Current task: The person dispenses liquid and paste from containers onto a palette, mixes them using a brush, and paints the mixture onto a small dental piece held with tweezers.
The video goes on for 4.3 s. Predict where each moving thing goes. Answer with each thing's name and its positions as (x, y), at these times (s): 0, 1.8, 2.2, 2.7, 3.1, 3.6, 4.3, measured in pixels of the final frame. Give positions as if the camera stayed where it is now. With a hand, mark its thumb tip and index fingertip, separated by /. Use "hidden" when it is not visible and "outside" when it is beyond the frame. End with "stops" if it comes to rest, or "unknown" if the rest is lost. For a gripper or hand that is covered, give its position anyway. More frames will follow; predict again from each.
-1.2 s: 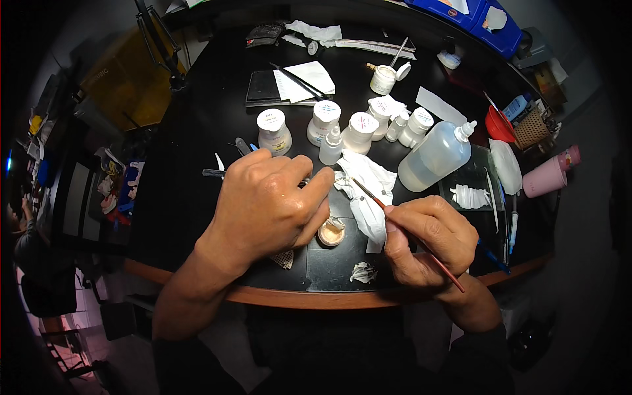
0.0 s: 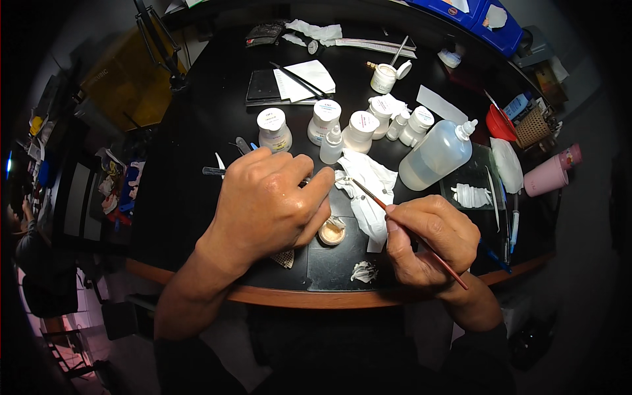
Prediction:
red-handled paintbrush: (410, 233) (409, 235) (428, 232) (420, 254) (410, 249) (411, 258) (411, 258)
metal tweezers: (308, 181) (308, 180) (309, 162) (271, 125) (259, 126) (265, 129) (243, 129)
small white dental piece: (348, 179) (348, 179) (334, 147) (296, 115) (284, 113) (295, 120) hidden
left hand: (314, 194)/(320, 178) (322, 198)/(324, 176) (304, 164)/(303, 157) (273, 126)/(269, 130) (270, 120)/(265, 123) (269, 129)/(268, 138) (251, 130)/(247, 145)
right hand: (391, 221)/(392, 210) (393, 221)/(391, 211) (412, 217)/(416, 206) (427, 266)/(423, 255) (415, 261)/(412, 248) (439, 257)/(433, 243) (514, 240)/(515, 237)

